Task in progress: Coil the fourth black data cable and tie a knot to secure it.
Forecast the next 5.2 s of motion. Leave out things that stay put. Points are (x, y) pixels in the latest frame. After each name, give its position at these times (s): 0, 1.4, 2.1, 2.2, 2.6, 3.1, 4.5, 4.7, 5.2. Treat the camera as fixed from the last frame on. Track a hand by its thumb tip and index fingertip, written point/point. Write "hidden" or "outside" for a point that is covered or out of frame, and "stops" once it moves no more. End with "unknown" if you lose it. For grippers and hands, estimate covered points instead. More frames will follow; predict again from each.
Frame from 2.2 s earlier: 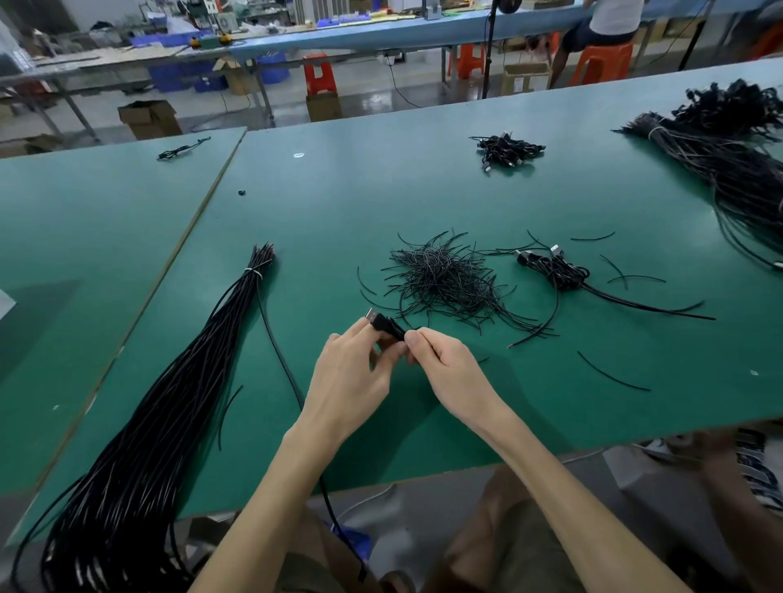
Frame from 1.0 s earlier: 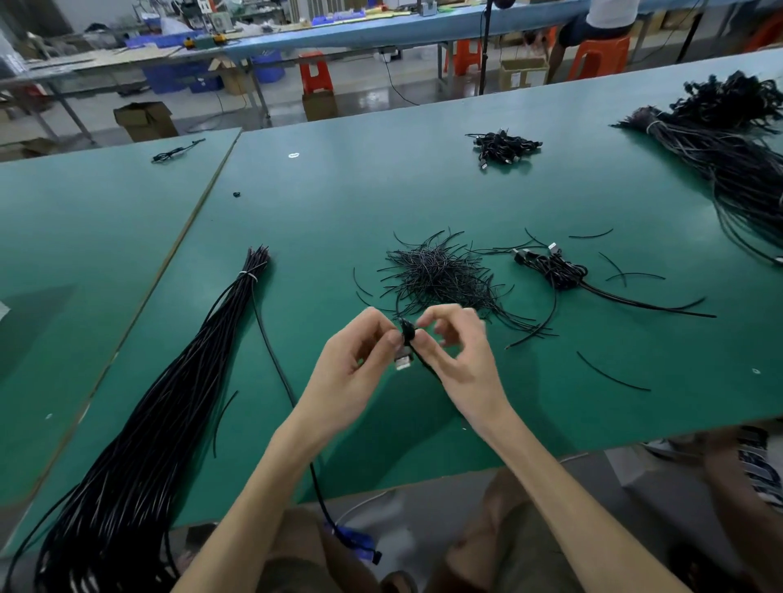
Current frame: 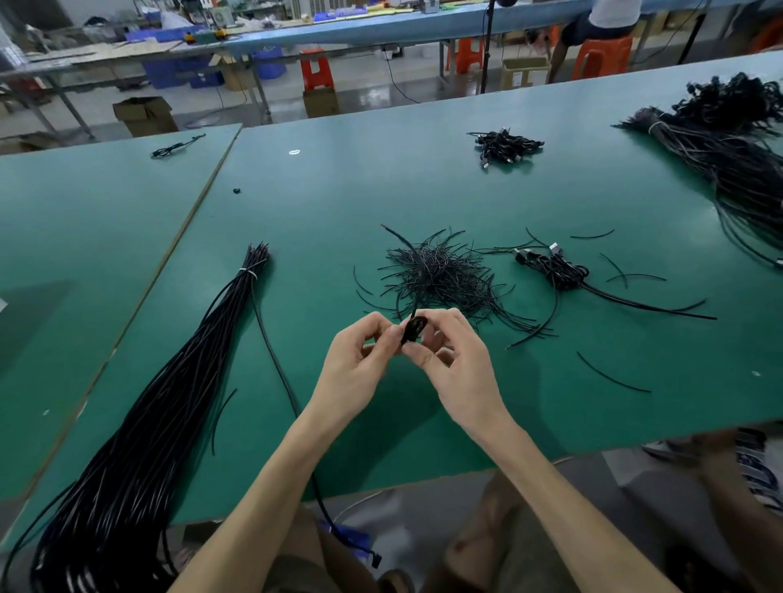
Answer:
black USB data cable: (414, 329) (410, 339) (423, 354) (419, 351) (412, 364) (398, 348) (403, 330) (403, 343) (416, 340)
left hand: (396, 325)/(393, 352) (384, 319)/(377, 338) (419, 357)/(402, 377) (413, 353)/(396, 375) (405, 358)/(391, 376) (379, 322)/(374, 344) (390, 313)/(387, 333) (400, 319)/(397, 334) (405, 332)/(413, 336)
right hand: (403, 342)/(407, 322) (422, 345)/(395, 339) (414, 355)/(397, 355) (422, 353)/(393, 340) (412, 333)/(398, 330) (401, 371)/(385, 356) (422, 342)/(398, 342) (405, 342)/(419, 332) (410, 346)/(419, 318)

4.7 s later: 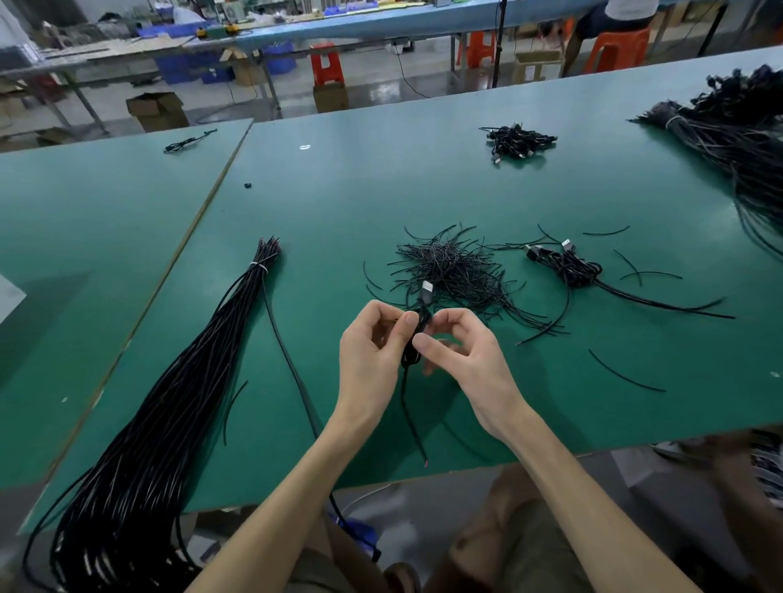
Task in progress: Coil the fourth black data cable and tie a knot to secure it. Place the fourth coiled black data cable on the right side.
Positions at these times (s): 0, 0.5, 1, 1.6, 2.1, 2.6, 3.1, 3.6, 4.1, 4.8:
black USB data cable: (414, 337) (426, 335) (420, 346) (411, 339) (410, 334) (410, 304) (510, 237) (551, 258) (559, 262) (559, 262)
black USB data cable: (300, 383) (300, 383) (300, 383) (300, 383) (300, 383) (300, 383) (300, 383) (300, 383) (300, 383) (304, 402)
left hand: (410, 314)/(407, 329) (415, 327)/(423, 331) (422, 340)/(422, 353) (417, 339)/(429, 343) (415, 327)/(415, 333) (406, 294)/(409, 301) (528, 235)/(508, 251) (532, 283)/(537, 271) (516, 266)/(529, 250) (271, 322)/(255, 319)
right hand: (415, 337)/(428, 327) (420, 341)/(429, 313) (418, 344)/(425, 322) (410, 341)/(418, 339) (411, 341)/(418, 359) (443, 312)/(417, 348) (443, 320)/(422, 341) (442, 337)/(428, 335) (432, 346)/(419, 341) (423, 336)/(415, 346)

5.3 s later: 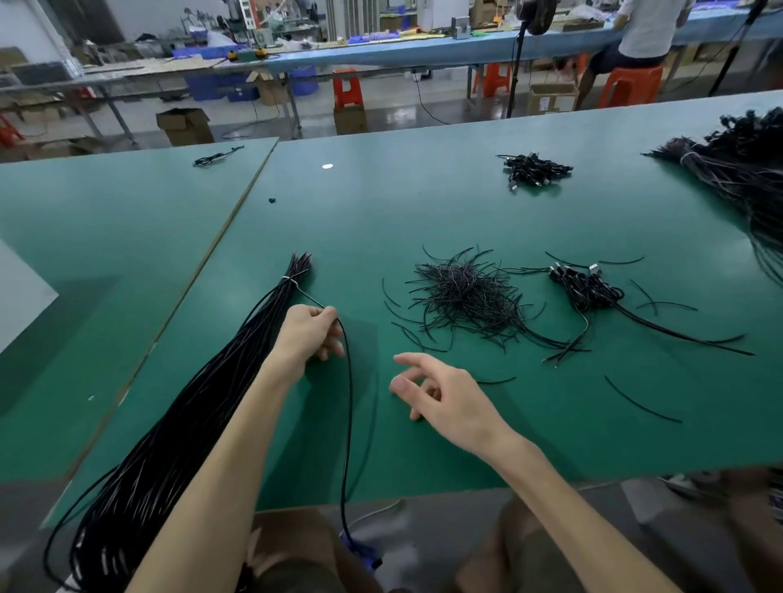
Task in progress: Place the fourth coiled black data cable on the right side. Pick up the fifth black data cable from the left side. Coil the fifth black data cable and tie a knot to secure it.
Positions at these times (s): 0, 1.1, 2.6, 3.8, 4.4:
black USB data cable: (350, 403) (372, 388) (408, 371) (427, 358) (418, 386)
left hand: (330, 320)/(333, 334) (296, 290)/(307, 295) (375, 302)/(398, 287) (319, 327)/(325, 321) (270, 315)/(287, 301)
right hand: (392, 378)/(394, 356) (390, 405)/(365, 392) (419, 366)/(406, 365) (434, 352)/(425, 338) (443, 377)/(430, 370)

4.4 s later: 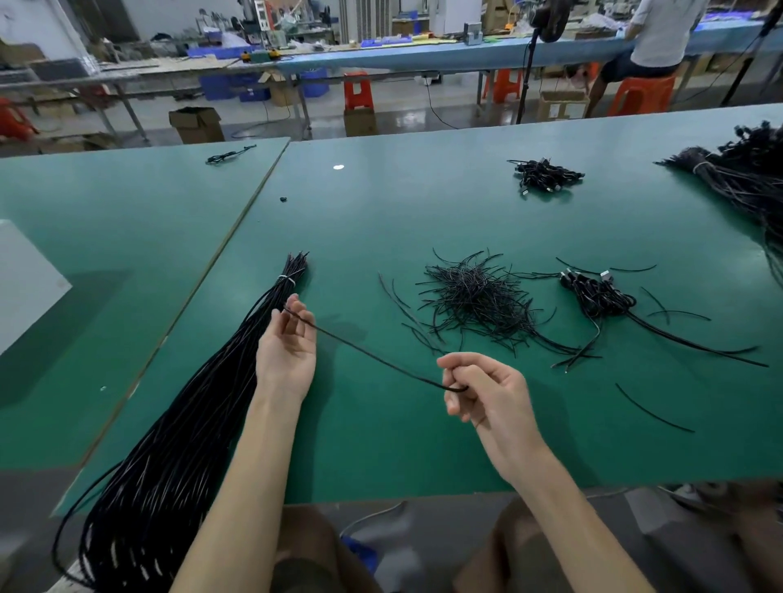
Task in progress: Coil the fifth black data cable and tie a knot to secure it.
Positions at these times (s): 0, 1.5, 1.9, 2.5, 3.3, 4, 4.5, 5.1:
black USB data cable: (434, 384) (449, 412) (390, 348) (386, 324) (370, 349) (384, 326) (343, 331) (379, 331)
left hand: (281, 311)/(297, 298) (302, 295)/(330, 280) (315, 299)/(337, 306) (389, 329)/(404, 342) (347, 307)/(344, 348) (388, 332)/(401, 330) (311, 306)/(332, 320) (384, 334)/(382, 360)
right hand: (453, 378)/(440, 370) (346, 380)/(351, 373) (394, 344)/(401, 370) (405, 318)/(397, 334) (377, 361)/(393, 389) (397, 322)/(394, 346) (358, 356)/(363, 387) (388, 325)/(394, 342)

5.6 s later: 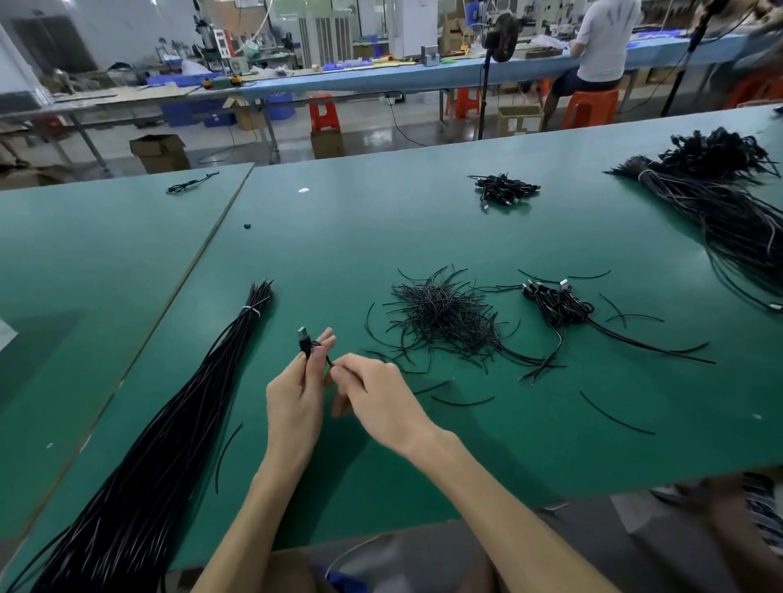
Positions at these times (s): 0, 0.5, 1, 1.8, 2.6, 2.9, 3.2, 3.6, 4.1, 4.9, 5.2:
black USB data cable: (314, 348) (306, 366) (345, 385) (349, 371) (346, 381) (338, 385) (340, 383) (337, 386) (321, 379) (324, 377) (335, 386)
left hand: (320, 350)/(334, 337) (273, 344)/(283, 373) (340, 358)/(332, 404) (358, 374)/(366, 373) (347, 371)/(366, 372) (328, 366)/(349, 380) (325, 363)/(350, 377) (322, 365)/(346, 378) (296, 359)/(310, 375) (303, 360)/(319, 379) (321, 370)/(330, 382)
right hand: (338, 366)/(327, 386) (326, 398)/(329, 420) (358, 392)/(385, 393) (370, 374)/(367, 386) (347, 402)/(353, 409) (345, 399)/(352, 405) (352, 393)/(368, 373) (350, 403)/(346, 369) (406, 357)/(378, 368) (332, 415)/(346, 382) (334, 414)/(356, 369)

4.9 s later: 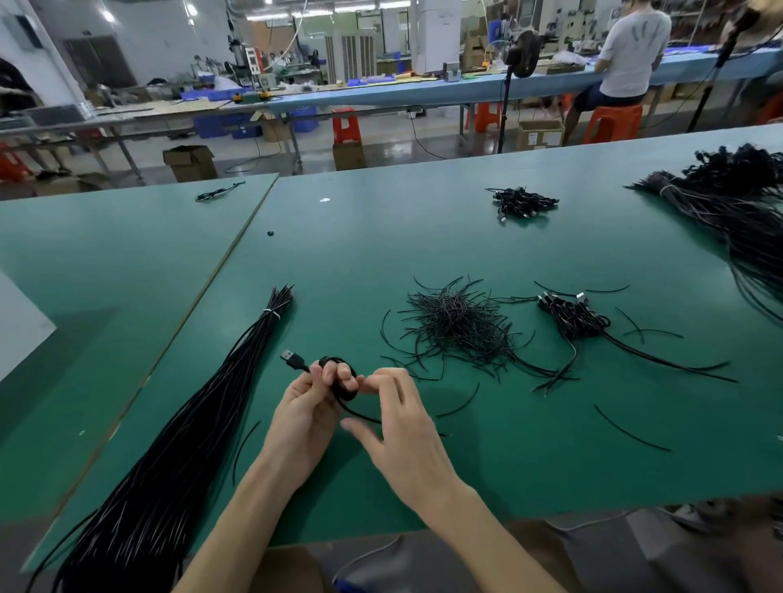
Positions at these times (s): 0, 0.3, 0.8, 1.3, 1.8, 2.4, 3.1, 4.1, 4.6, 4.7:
black USB data cable: (339, 380) (349, 389) (354, 388) (349, 389) (351, 394) (367, 388) (380, 391) (378, 407) (389, 406) (386, 409)
left hand: (319, 363)/(334, 381) (336, 373)/(344, 385) (337, 371)/(356, 392) (338, 371)/(354, 393) (351, 375)/(361, 395) (354, 385)/(365, 402) (377, 391)/(375, 403) (371, 419)/(386, 419) (368, 412)/(396, 400) (379, 416)/(398, 402)
right hand: (345, 417)/(360, 386) (347, 417)/(370, 374) (363, 411)/(362, 382) (354, 412)/(351, 397) (352, 404)/(348, 415) (368, 407)/(386, 421) (384, 409)/(394, 428) (386, 406)/(396, 425) stops

